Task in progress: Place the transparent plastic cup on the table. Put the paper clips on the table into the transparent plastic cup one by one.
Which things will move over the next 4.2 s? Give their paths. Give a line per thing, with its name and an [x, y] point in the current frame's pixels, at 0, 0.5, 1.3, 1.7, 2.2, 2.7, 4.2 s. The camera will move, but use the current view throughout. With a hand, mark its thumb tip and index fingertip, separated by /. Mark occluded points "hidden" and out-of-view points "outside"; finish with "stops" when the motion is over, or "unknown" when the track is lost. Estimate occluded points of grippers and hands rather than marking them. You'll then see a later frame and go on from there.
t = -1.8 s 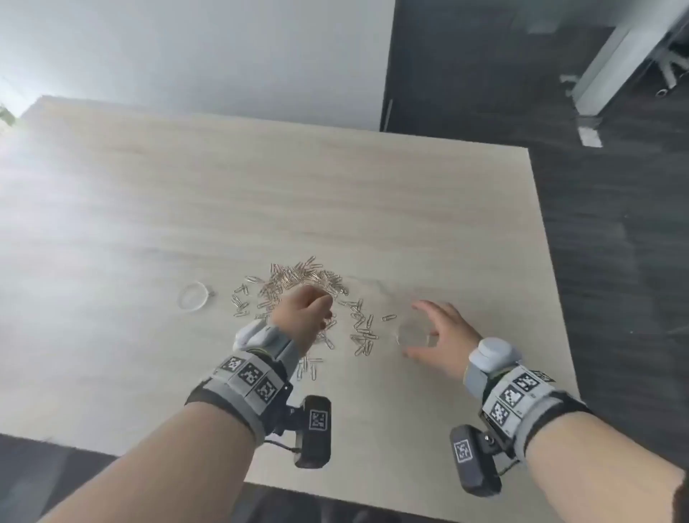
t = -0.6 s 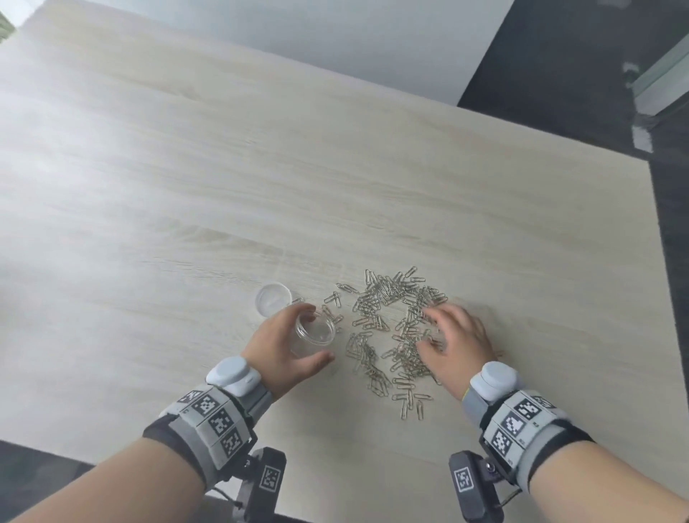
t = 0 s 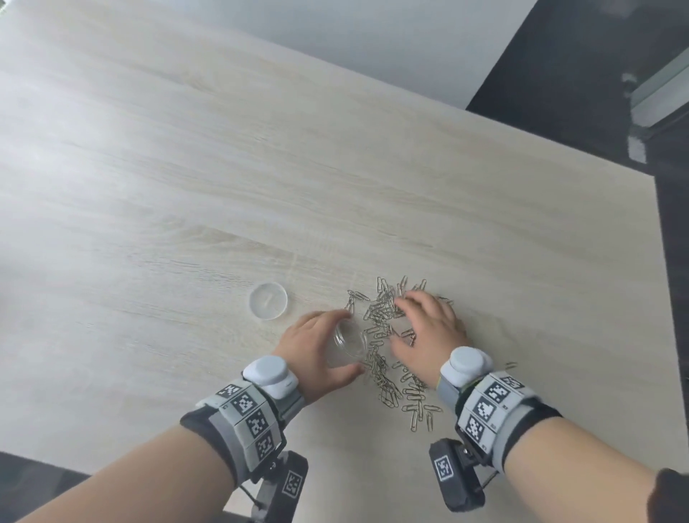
transparent plastic cup: [344, 341] [338, 320] [376, 340] [388, 345] [376, 333] [377, 330] [365, 338]
bunch of metal paper clips: hidden hidden hidden hidden hidden [440, 359] [374, 339]
left hand: [363, 367]/[350, 313] [357, 342]/[338, 295] [384, 364]/[383, 310] [403, 373]/[395, 318] [394, 363]/[377, 312] [396, 359]/[375, 307] [388, 366]/[377, 317]
right hand: [393, 336]/[396, 299] [366, 350]/[367, 298] [397, 338]/[397, 334] [409, 344]/[401, 330] [454, 376]/[481, 330] [438, 367]/[436, 348] [382, 320]/[374, 321]

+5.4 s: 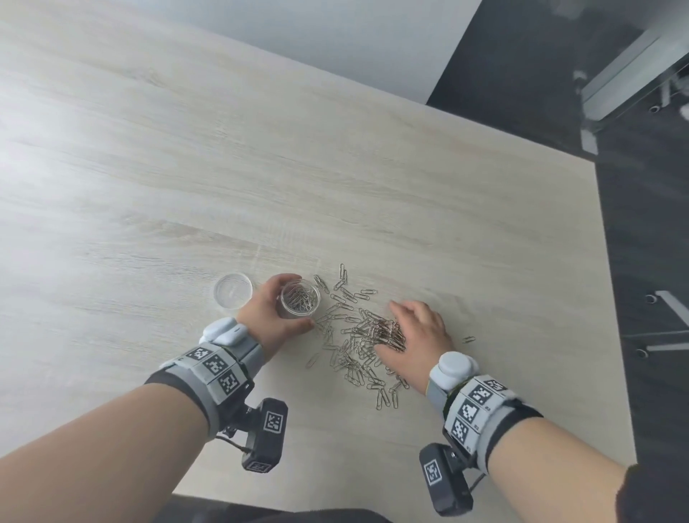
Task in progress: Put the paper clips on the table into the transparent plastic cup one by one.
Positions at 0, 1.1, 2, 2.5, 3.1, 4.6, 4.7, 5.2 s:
transparent plastic cup: [299, 299] [317, 312] [359, 322] [358, 313] [355, 306] [255, 248] [252, 247] [229, 239]
bunch of metal paper clips: [390, 334] [391, 332] [380, 316] hidden hidden hidden hidden hidden
bunch of metal paper clips: hidden hidden hidden [410, 345] [420, 321] hidden hidden hidden
left hand: [315, 325]/[299, 281] [326, 338]/[319, 293] [368, 350]/[364, 301] [368, 342]/[360, 295] [366, 331]/[358, 286] [272, 269]/[258, 232] [270, 268]/[255, 231] [247, 258]/[232, 224]
right hand: [376, 345]/[390, 302] [389, 337]/[387, 331] [384, 323]/[381, 312] [392, 367]/[403, 316] [417, 322]/[415, 320] [308, 253]/[303, 231] [305, 263]/[293, 241] [269, 270]/[266, 253]

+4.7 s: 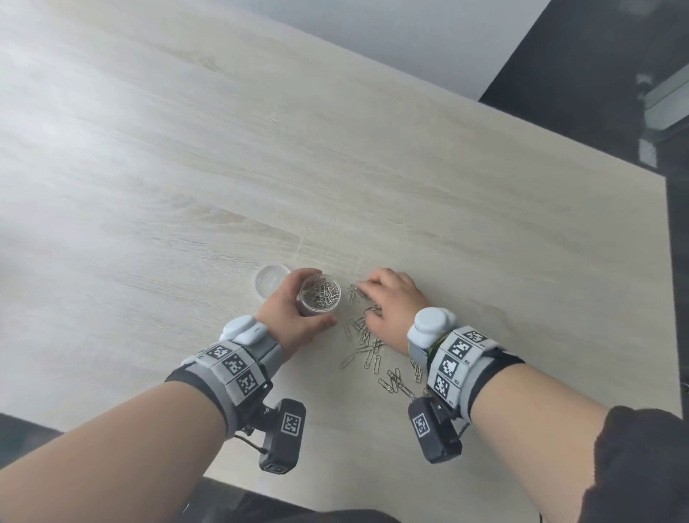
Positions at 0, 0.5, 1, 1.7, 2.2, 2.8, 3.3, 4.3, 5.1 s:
transparent plastic cup: [319, 294] [296, 285] [280, 275] [278, 267] [330, 284] [326, 280] [327, 284] [340, 299] [351, 304]
left hand: [337, 319]/[322, 276] [314, 308]/[299, 267] [295, 299]/[283, 257] [291, 290]/[280, 246] [336, 312]/[336, 260] [331, 308]/[332, 257] [329, 312]/[330, 260] [342, 327]/[345, 276] [354, 330]/[355, 282]
right hand: [370, 312]/[357, 284] [333, 319]/[330, 298] [353, 329]/[348, 332] [358, 327]/[353, 331] [379, 319]/[377, 292] [387, 317]/[385, 310] [392, 325]/[394, 321] [397, 302]/[395, 295] [394, 336]/[392, 296]

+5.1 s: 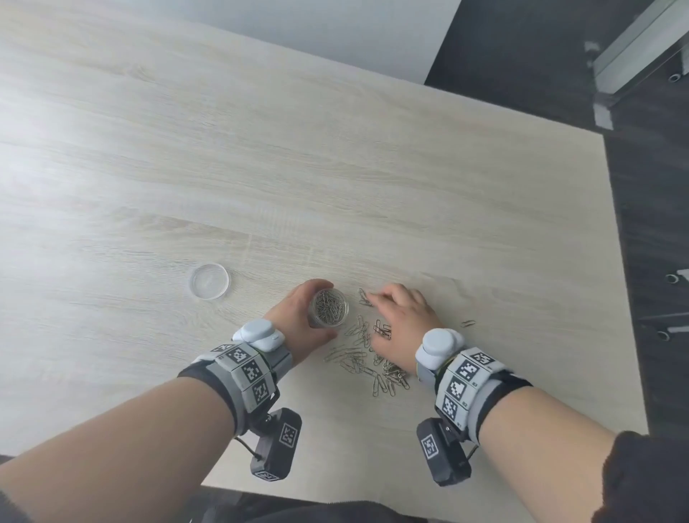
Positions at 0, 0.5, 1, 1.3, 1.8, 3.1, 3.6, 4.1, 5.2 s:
transparent plastic cup: [328, 308] [335, 310] [315, 302] [305, 318] [337, 361] [382, 417] [383, 402] [356, 387] [362, 403]
left hand: [335, 333]/[330, 286] [345, 334]/[339, 289] [328, 325]/[316, 283] [322, 342]/[308, 297] [353, 385]/[337, 336] [395, 448]/[385, 384] [397, 432]/[382, 372] [372, 416]/[353, 362] [378, 433]/[361, 375]
right hand: [374, 334]/[368, 295] [373, 331]/[367, 295] [366, 353]/[359, 331] [344, 387]/[338, 374] [408, 394]/[404, 382] [420, 408]/[416, 410] [465, 381]/[455, 374] [482, 428]/[461, 403] [442, 435]/[443, 432]

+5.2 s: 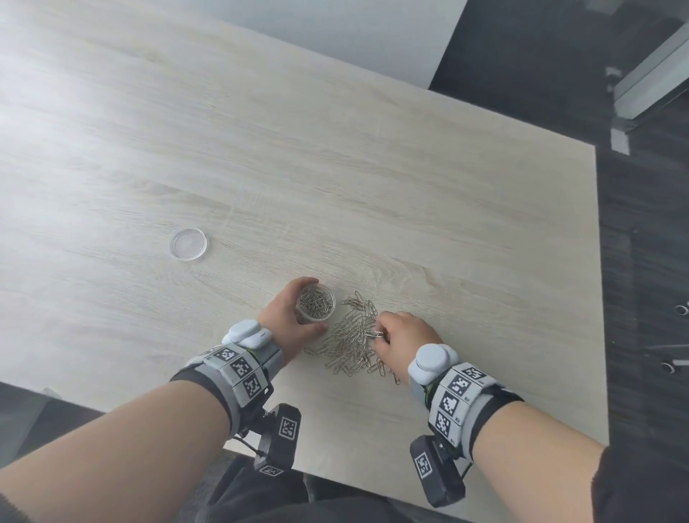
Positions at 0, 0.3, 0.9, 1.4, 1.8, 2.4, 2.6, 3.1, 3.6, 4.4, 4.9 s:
transparent plastic cup: [315, 303] [317, 316] [327, 326] [304, 310] [307, 314] [311, 316] [312, 319] [339, 342] [347, 349] [332, 330] [328, 333]
bunch of metal paper clips: [379, 334] [381, 330] [342, 316] hidden hidden hidden hidden hidden hidden hidden hidden
bunch of metal paper clips: hidden hidden hidden hidden hidden [369, 346] [376, 348] [356, 328] [356, 345] hidden hidden
left hand: [325, 326]/[317, 282] [327, 339]/[322, 292] [336, 352]/[333, 302] [317, 334]/[306, 292] [319, 338]/[308, 296] [322, 341]/[312, 297] [322, 345]/[312, 300] [343, 368]/[341, 320] [359, 374]/[354, 330] [347, 356]/[332, 314] [342, 361]/[329, 316]
right hand: [377, 338]/[379, 336] [384, 335]/[381, 332] [344, 324]/[345, 315] [361, 378]/[375, 303] [345, 389]/[332, 341] [377, 348]/[369, 347] [385, 350]/[378, 350] [359, 334]/[358, 331] [357, 351]/[354, 342] [375, 407]/[397, 347] [392, 360]/[392, 352]

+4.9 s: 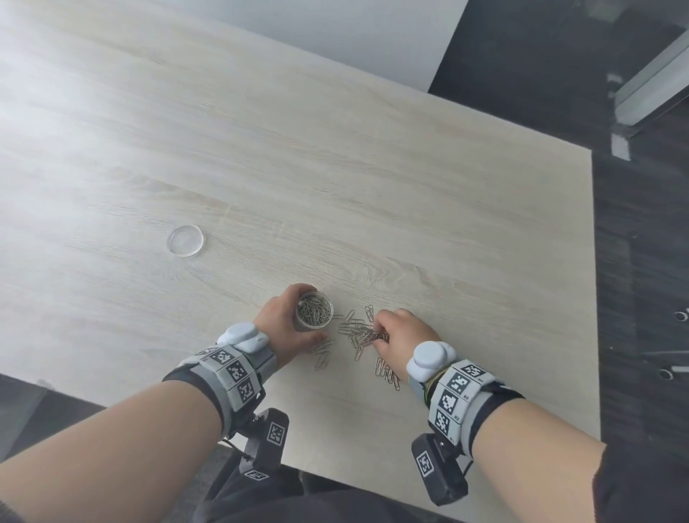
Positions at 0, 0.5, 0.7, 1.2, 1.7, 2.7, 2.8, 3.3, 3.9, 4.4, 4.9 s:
transparent plastic cup: [313, 311] [312, 319] [319, 325] [346, 344] [352, 345] [307, 301] [306, 302] [307, 303] [308, 307] stops
bunch of metal paper clips: [375, 336] [396, 339] [398, 336] [355, 333] [359, 337] hidden hidden hidden hidden hidden hidden
left hand: [326, 337]/[315, 295] [324, 346]/[315, 300] [326, 350]/[321, 304] [354, 370]/[355, 323] [362, 370]/[363, 323] [316, 327]/[309, 285] [316, 328]/[308, 286] [318, 328]/[310, 286] [319, 332]/[309, 290] stops
right hand: [376, 340]/[377, 332] [402, 347]/[397, 342] [400, 344]/[398, 339] [360, 340]/[361, 337] [364, 340]/[362, 334] [365, 349]/[368, 327] [361, 349]/[362, 327] [381, 390]/[398, 385] [380, 362]/[388, 319] [347, 354]/[343, 323] [355, 333]/[349, 330]

